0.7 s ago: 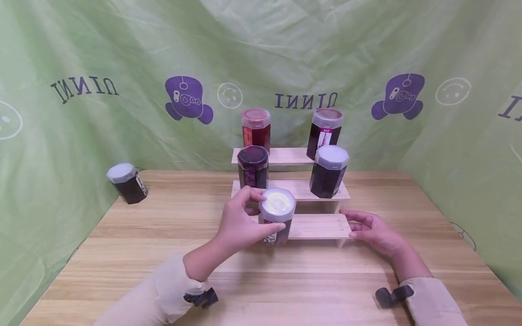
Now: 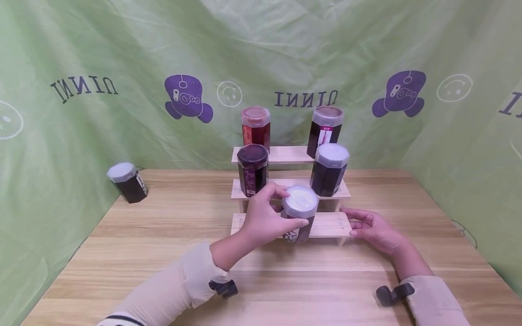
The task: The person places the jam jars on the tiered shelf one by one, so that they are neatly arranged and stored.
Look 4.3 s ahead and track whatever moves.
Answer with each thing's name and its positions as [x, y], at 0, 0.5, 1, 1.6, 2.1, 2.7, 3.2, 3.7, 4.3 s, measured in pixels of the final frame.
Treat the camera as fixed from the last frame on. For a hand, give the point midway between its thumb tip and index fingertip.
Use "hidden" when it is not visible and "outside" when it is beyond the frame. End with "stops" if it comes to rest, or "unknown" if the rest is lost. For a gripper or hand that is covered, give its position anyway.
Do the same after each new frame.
dark jam jar with pale lid: [299, 214] [314, 212] [322, 211] [328, 209] stops
left hand: [296, 211] [314, 209] [323, 207] [329, 204] [321, 206] [304, 208] [286, 214] [266, 214] [240, 208]

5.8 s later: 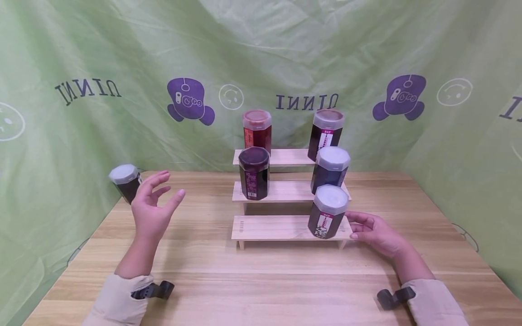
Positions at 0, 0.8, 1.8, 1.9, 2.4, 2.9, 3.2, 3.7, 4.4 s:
left hand: [174, 184] [142, 179] [119, 176] [118, 175] [117, 175] [120, 175] [121, 173] [121, 175] [123, 181]

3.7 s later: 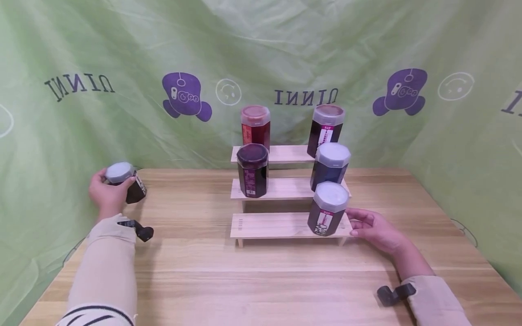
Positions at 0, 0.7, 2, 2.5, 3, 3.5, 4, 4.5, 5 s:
dark jam jar with pale lid: [126, 182] [129, 188] [139, 198] [143, 200] [147, 202] [156, 203] [162, 205] [171, 205] [181, 207]
left hand: [116, 174] [118, 179] [129, 188] [132, 191] [138, 192] [147, 195] [154, 198] [163, 199] [174, 200]

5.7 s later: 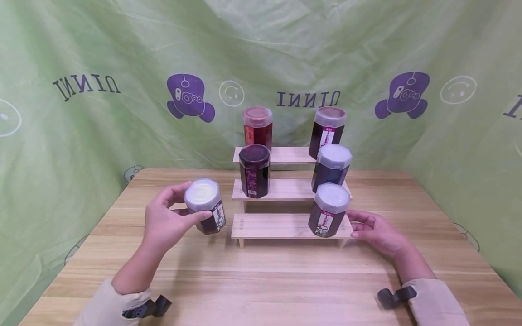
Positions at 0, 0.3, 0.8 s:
dark jam jar with pale lid: [206, 206] [216, 207] [235, 211]
left hand: [199, 199] [210, 201] [231, 204]

